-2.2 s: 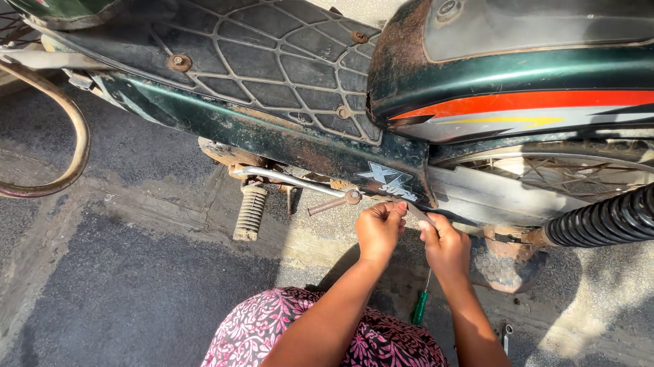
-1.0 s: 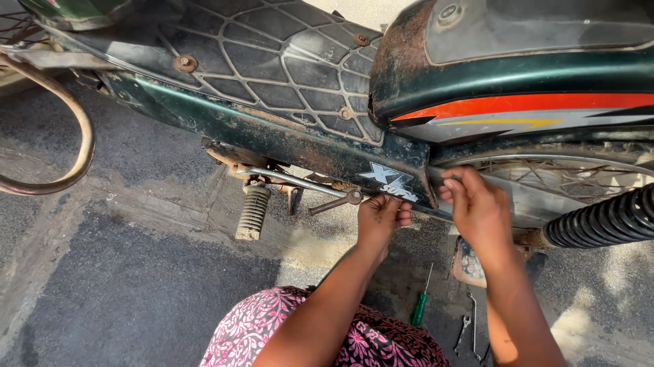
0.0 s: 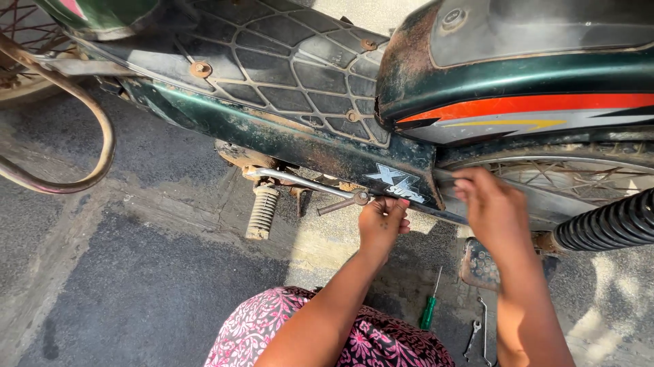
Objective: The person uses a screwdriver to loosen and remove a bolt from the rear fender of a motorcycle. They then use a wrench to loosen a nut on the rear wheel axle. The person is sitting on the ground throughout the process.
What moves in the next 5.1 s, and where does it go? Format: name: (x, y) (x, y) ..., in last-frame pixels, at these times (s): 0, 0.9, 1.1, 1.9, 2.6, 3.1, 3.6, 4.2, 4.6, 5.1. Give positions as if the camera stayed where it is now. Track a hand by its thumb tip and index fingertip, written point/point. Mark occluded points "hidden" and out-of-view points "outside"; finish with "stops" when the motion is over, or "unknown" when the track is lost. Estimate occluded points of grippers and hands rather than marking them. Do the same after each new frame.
open-ended steel spanner: (446, 177) (403, 213) (411, 216) (428, 211) (440, 200) (452, 189) (439, 162) (434, 231) (428, 225) (427, 216)
left hand: (405, 201)/(404, 210) (403, 211)/(409, 221) (407, 213)/(411, 223) (407, 207)/(412, 216) (402, 202)/(410, 210) (402, 201)/(410, 210) (397, 203)/(398, 208) (417, 216)/(415, 220) stops
right hand: (463, 182)/(460, 174) (413, 227)/(407, 231) (417, 225)/(414, 221) (428, 210)/(446, 208) (450, 198)/(452, 193) (463, 190)/(465, 182) (445, 168)/(449, 158) (463, 250)/(464, 242) (433, 237)/(430, 229) (436, 223)/(437, 221)

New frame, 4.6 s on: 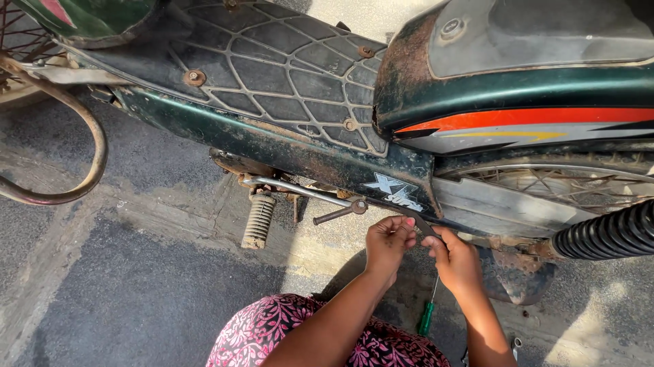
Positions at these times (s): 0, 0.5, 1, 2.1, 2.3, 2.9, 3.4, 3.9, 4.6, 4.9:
open-ended steel spanner: (424, 227) (423, 218) (438, 216) (445, 222) (421, 228) (424, 218) (427, 215) (434, 217) (443, 220) (440, 223)
left hand: (411, 221)/(413, 222) (411, 220)/(412, 218) (411, 214)/(416, 214) (413, 214)/(421, 213) (418, 220)/(414, 221) (418, 224)/(416, 219) (411, 213)/(417, 215) (404, 205)/(412, 214) (421, 229)/(418, 215) (422, 228)/(418, 212)
right hand: (430, 239)/(426, 231) (432, 226)/(433, 223) (438, 216)/(450, 215) (463, 232)/(458, 224) (440, 244)/(436, 236) (434, 226)/(433, 217) (439, 223)/(441, 213) (435, 185)/(437, 175) (450, 224)/(452, 217) (448, 225)/(451, 220)

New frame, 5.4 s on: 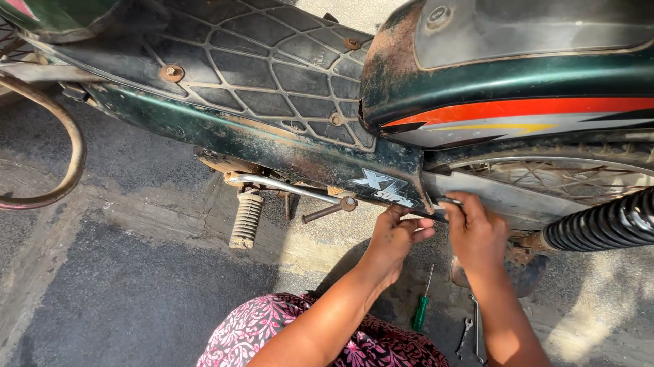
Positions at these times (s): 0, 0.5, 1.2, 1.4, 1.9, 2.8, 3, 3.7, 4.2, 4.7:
open-ended steel spanner: (443, 201) (445, 178) (438, 217) (449, 216) (444, 181) (452, 213) (450, 215) (449, 209) (439, 178) (467, 200)
left hand: (415, 220)/(422, 214) (416, 217)/(413, 214) (422, 239)/(407, 205) (424, 239)/(425, 212) (416, 230)/(420, 212) (393, 217)/(391, 207) (397, 216)/(397, 209) (404, 217)/(407, 209) (401, 216)/(399, 207) (398, 225)/(404, 215)
right hand: (452, 200)/(454, 194) (441, 189)/(438, 170) (447, 227)/(454, 217) (454, 223)/(459, 215) (459, 185)/(454, 176) (457, 217)/(460, 209) (454, 219)/(458, 211) (460, 213)/(463, 206) (441, 182)/(440, 168) (476, 205)/(477, 195)

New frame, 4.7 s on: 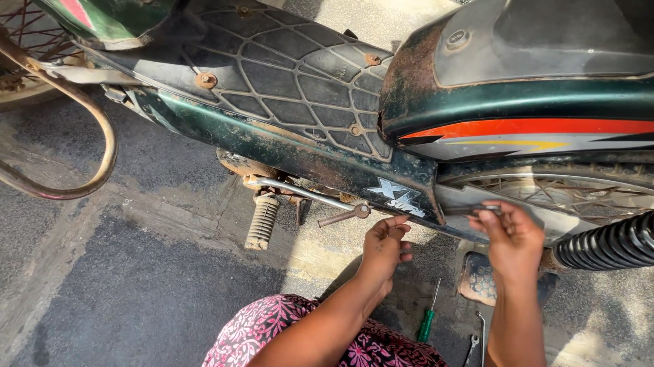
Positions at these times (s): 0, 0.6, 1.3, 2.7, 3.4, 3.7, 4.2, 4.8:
open-ended steel spanner: (470, 209) (428, 232) (421, 224) (464, 216) (451, 226) (451, 223) (452, 220) (465, 199)
left hand: (402, 231)/(407, 222) (411, 229)/(409, 223) (410, 237)/(402, 216) (395, 242)/(392, 223) (401, 233)/(392, 213) (394, 229)/(389, 215) (413, 240)/(400, 215) (407, 235)/(412, 219)
right hand: (479, 214)/(480, 204) (442, 242)/(444, 229) (426, 232)/(425, 226) (460, 221)/(458, 211) (448, 228)/(449, 220) (450, 226)/(451, 217) (451, 219)/(455, 210) (460, 208)/(460, 197)

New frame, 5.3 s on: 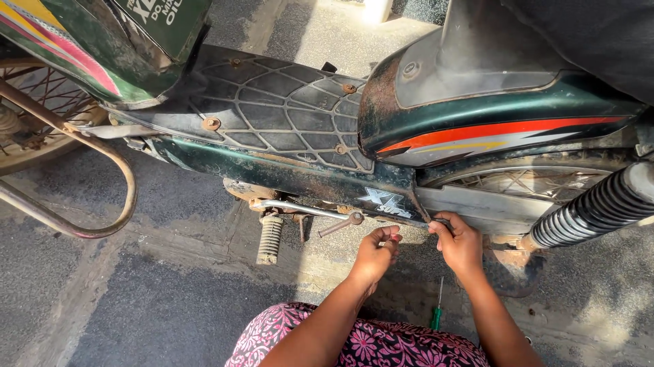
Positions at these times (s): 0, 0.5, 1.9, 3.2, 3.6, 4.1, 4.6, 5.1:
open-ended steel spanner: (435, 221) (425, 228) (424, 229) (465, 247) (477, 264) (471, 266) stops
left hand: (397, 239)/(399, 231) (398, 236)/(394, 222) (388, 236)/(378, 217) (388, 220)/(385, 225) (409, 227)/(395, 229) (400, 223)/(395, 235) stops
right hand: (433, 223)/(434, 218) (427, 230)/(430, 224) (439, 230)/(436, 221) (498, 263)/(495, 251) (528, 295)/(523, 281) (529, 301)/(524, 288) (526, 299)/(522, 286) (523, 296)/(520, 285)

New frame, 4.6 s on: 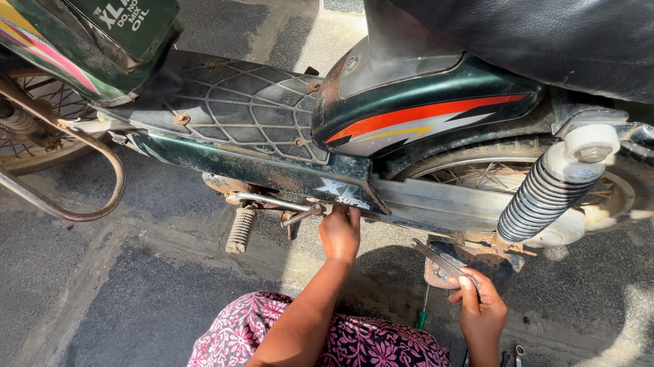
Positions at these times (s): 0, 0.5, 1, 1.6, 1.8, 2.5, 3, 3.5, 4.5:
open-ended steel spanner: (445, 264) (448, 264) (460, 275) (469, 365) outside stops
small rusty bolt: hidden hidden (342, 215) (437, 295) (432, 299) (455, 311) hidden hidden hidden
left hand: (353, 206)/(349, 216) (356, 207)/(353, 217) (352, 211)/(347, 214) (437, 296)/(432, 295) (428, 299)/(420, 299) (419, 307)/(418, 294) (371, 262)/(369, 250) (341, 205)/(320, 191) (328, 202)/(329, 200)
right hand: (465, 278)/(464, 267) (464, 277)/(464, 267) (478, 290)/(479, 282) (442, 317)/(452, 295) (433, 309)/(437, 293) (454, 313)/(456, 306) (499, 328)/(501, 327) (497, 330)/(498, 328) (545, 242)/(577, 220)

